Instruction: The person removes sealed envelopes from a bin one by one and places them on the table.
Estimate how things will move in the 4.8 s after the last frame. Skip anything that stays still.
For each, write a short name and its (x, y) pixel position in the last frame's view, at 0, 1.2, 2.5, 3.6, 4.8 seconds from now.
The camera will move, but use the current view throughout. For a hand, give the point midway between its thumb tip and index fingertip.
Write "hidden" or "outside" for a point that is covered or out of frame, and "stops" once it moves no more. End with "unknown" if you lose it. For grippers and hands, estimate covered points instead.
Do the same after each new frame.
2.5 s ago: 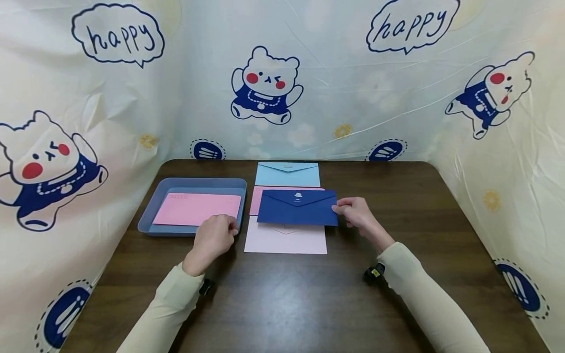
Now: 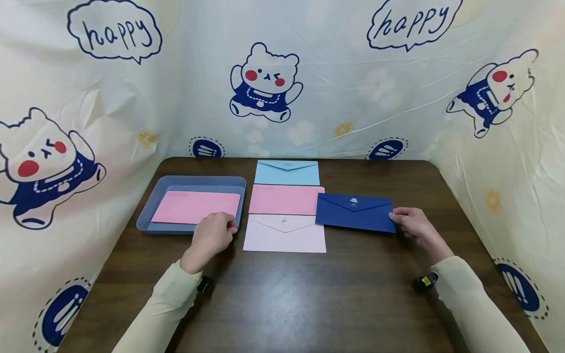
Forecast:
dark blue envelope: (355, 213) (366, 215) (368, 213) (370, 214) (366, 207)
right hand: (381, 216) (393, 218) (394, 217) (368, 236) (364, 232)

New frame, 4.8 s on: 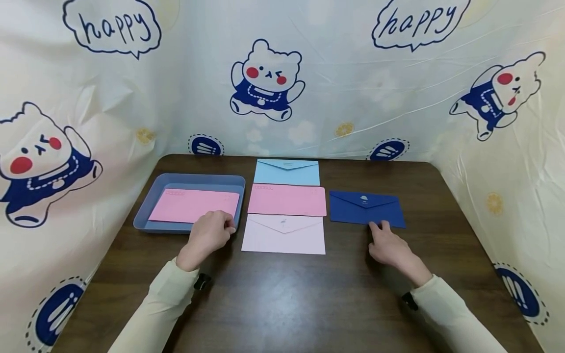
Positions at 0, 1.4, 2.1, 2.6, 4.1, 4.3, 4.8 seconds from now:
dark blue envelope: (366, 209) (361, 197) (358, 190) (357, 185) (353, 174) stops
right hand: (364, 234) (359, 221) (356, 212) (355, 206) (350, 195) stops

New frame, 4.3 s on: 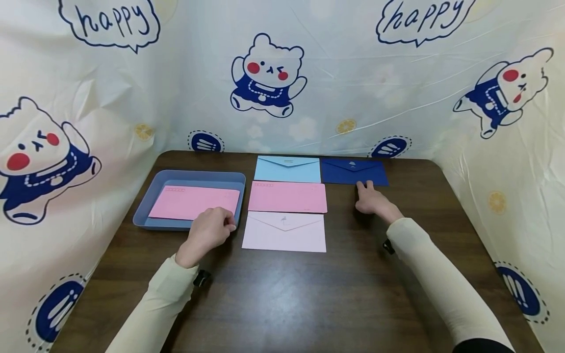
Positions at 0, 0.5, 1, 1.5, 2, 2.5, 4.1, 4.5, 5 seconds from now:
left hand: (224, 229) (224, 229) (224, 229) (225, 229) (226, 229) (208, 212) (161, 181) (159, 185) (158, 187)
right hand: (352, 192) (352, 193) (351, 192) (342, 190) (326, 191) (306, 189) (219, 186) (212, 195) (208, 203)

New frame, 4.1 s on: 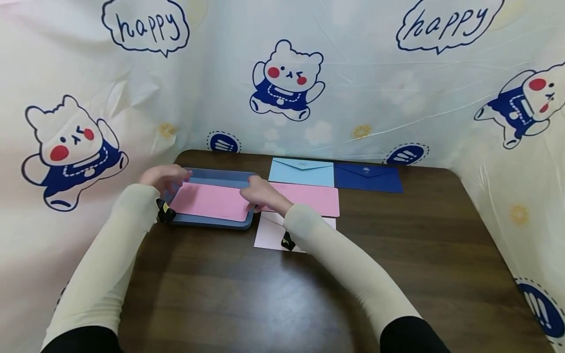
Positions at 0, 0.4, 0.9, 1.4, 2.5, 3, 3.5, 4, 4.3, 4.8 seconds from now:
pink envelope: (211, 201) (211, 201) (208, 200) (208, 201) (208, 196) (208, 198) (212, 196) (213, 194) (215, 194) (222, 195)
right hand: (235, 185) (228, 193) (224, 201) (225, 201) (229, 196) (233, 200) (235, 198) (238, 197) (241, 197) (248, 197)

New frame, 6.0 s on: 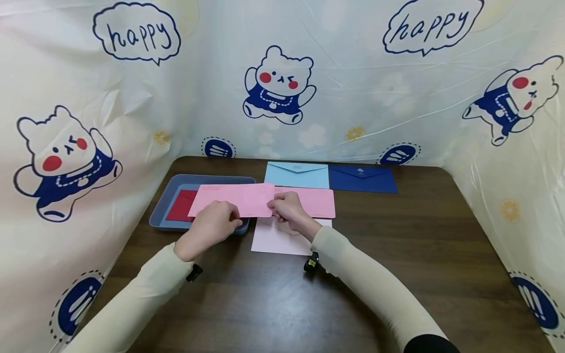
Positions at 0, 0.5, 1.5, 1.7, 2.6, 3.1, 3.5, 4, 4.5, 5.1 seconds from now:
pink envelope: (232, 201) (237, 201) (252, 203) (253, 204) (266, 206) (272, 206) (276, 205) (281, 207) (284, 207) (292, 208)
left hand: (232, 224) (237, 233) stops
right hand: (259, 205) (264, 206) (279, 206) (281, 207) (293, 212) (299, 212) (303, 212) (310, 214) (314, 215) (319, 214)

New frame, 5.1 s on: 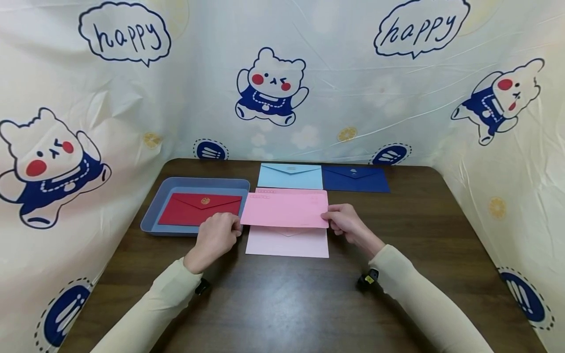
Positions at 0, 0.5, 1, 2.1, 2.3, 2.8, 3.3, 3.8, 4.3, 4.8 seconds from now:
pink envelope: (286, 210) (294, 210) (303, 211) (329, 214) (334, 214) (340, 215) (349, 217) (359, 217) (368, 220) (371, 220)
right hand: (313, 215) (323, 216) (331, 217) (357, 223) (361, 224) (367, 224) (374, 227) (385, 230) (393, 233) (397, 233)

